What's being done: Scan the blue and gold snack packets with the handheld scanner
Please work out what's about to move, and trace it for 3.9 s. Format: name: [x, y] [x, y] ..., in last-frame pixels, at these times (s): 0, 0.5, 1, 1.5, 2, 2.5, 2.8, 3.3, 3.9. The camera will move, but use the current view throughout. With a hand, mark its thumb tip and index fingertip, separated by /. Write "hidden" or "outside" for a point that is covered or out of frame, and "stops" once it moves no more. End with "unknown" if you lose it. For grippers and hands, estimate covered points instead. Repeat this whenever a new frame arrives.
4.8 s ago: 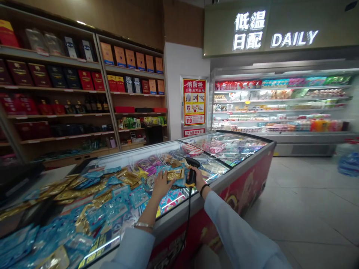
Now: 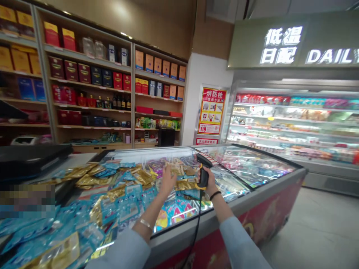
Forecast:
black and yellow barcode scanner: [204, 173] [208, 177] [211, 176] [217, 176] [201, 166] [143, 174] [136, 183] stops
gold snack packet: [176, 170] [183, 187] [183, 188] [180, 193] stops
gold snack packet: hidden hidden hidden hidden hidden hidden hidden [82, 176] [92, 178]
left hand: [174, 174]/[171, 165] [185, 185]/[179, 176] [183, 184]/[177, 174] [182, 180]/[178, 175] [139, 159]/[138, 153] [77, 182]/[78, 177] [86, 185]/[81, 183] [92, 183]/[83, 180] [93, 180]/[87, 177]
right hand: [203, 166]/[201, 169] [208, 169]/[206, 172] [210, 169]/[209, 172] [218, 170]/[215, 171] [200, 161]/[196, 160] [141, 167]/[140, 170] [133, 175]/[134, 180] stops

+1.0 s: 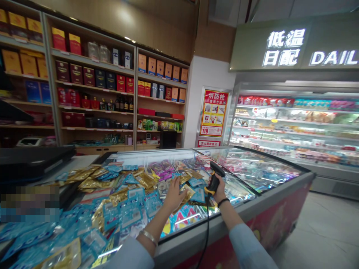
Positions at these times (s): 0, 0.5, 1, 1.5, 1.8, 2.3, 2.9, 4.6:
black and yellow barcode scanner: [215, 180] [221, 180] [205, 170] [146, 177] [139, 187] [139, 188] [138, 188] [150, 177]
gold snack packet: hidden hidden hidden hidden hidden [85, 179] [95, 180] hidden
left hand: [187, 188]/[180, 178] [185, 184]/[181, 178] [142, 162]/[141, 156] [79, 184]/[81, 180] [88, 188]/[83, 186] [94, 186]/[85, 183] [96, 183]/[90, 179] unknown
right hand: [215, 173]/[213, 176] [223, 174]/[219, 175] [204, 165]/[200, 164] [144, 170]/[143, 173] [136, 178]/[136, 183] [136, 180]/[137, 184] [135, 180]/[135, 184] [149, 169]/[146, 172]

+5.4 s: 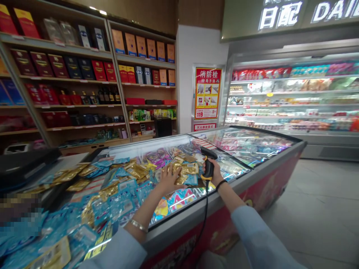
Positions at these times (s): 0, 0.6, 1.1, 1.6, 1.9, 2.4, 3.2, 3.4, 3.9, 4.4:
black and yellow barcode scanner: [209, 164] [210, 164] [210, 165] [213, 164] [193, 158] [129, 172] [125, 183] stops
gold snack packet: [179, 173] [182, 172] [185, 171] [181, 173] [172, 182] stops
right hand: [207, 158]/[206, 160] [209, 158]/[207, 160] [209, 158]/[207, 160] [212, 158]/[210, 159] [192, 153]/[190, 153] [125, 166]/[125, 168] [119, 175]/[121, 178] stops

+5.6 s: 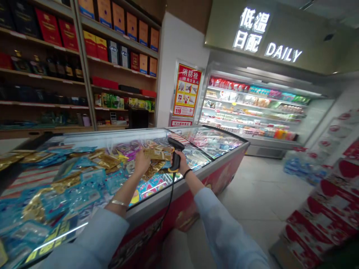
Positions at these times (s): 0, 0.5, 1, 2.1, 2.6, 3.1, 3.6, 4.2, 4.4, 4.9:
black and yellow barcode scanner: [176, 156] [182, 160] [182, 160] [184, 158] [140, 152] [115, 161] [112, 163] [108, 165] stops
gold snack packet: [154, 154] [161, 158] [163, 158] [157, 157] [148, 158] stops
blue snack packet: hidden hidden hidden hidden hidden hidden [59, 158] [41, 152] [43, 154] [46, 159]
left hand: [147, 156]/[146, 149] [158, 162]/[155, 156] [157, 162]/[155, 156] [153, 157]/[151, 151] [71, 157]/[71, 153] [70, 166]/[68, 168] [58, 160]/[59, 162] [31, 159]/[16, 156] unknown
right hand: [175, 151]/[172, 152] [181, 153]/[178, 155] [181, 153]/[179, 156] [184, 154]/[182, 155] [139, 145]/[135, 147] [113, 153]/[109, 157] [106, 156]/[103, 160] [101, 157]/[103, 163] [101, 158]/[102, 163] [100, 159]/[99, 163]

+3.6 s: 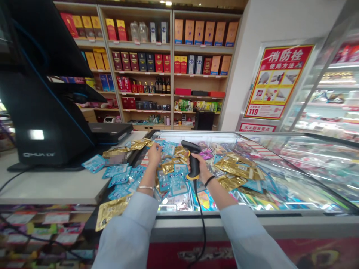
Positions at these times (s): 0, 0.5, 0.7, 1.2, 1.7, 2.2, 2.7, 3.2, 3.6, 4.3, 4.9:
black and yellow barcode scanner: [194, 161] [192, 163] [192, 164] [191, 164] [192, 165] [192, 165] [216, 157] [290, 179] [282, 187] [286, 188] [288, 185]
blue snack packet: [163, 148] [157, 142] [157, 143] [158, 147] [161, 144] [165, 143] [170, 142] [244, 166] [250, 173] [246, 170] [246, 170]
left hand: [161, 148]/[161, 149] [152, 145]/[147, 142] unknown
right hand: [191, 154]/[187, 156] [189, 155]/[189, 160] [188, 155]/[188, 159] [188, 157]/[186, 158] [188, 157]/[185, 159] [189, 157]/[187, 161] [214, 149]/[209, 151] [290, 171]/[283, 172] [279, 175]/[275, 178] [282, 178]/[278, 178] [285, 175]/[276, 173]

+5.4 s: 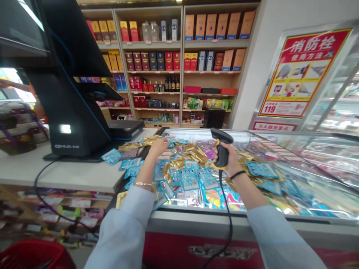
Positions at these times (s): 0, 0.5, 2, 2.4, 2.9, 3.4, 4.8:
black and yellow barcode scanner: [222, 151] [195, 163] [200, 161] [199, 161] [199, 161] [199, 162] [307, 187]
blue snack packet: hidden [165, 162] [166, 140] [165, 140] [166, 143] [166, 144] [242, 167]
left hand: [168, 143]/[168, 144] [166, 165]/[164, 163] [163, 144]/[155, 138] [161, 143]/[154, 137] [161, 145]/[157, 141] [160, 144]/[158, 141] [239, 167]/[237, 164]
right hand: [220, 143]/[217, 146] [191, 155]/[190, 159] [196, 153]/[194, 155] [196, 153]/[195, 156] [195, 153]/[195, 158] [196, 152]/[194, 156] [312, 178]/[302, 178]

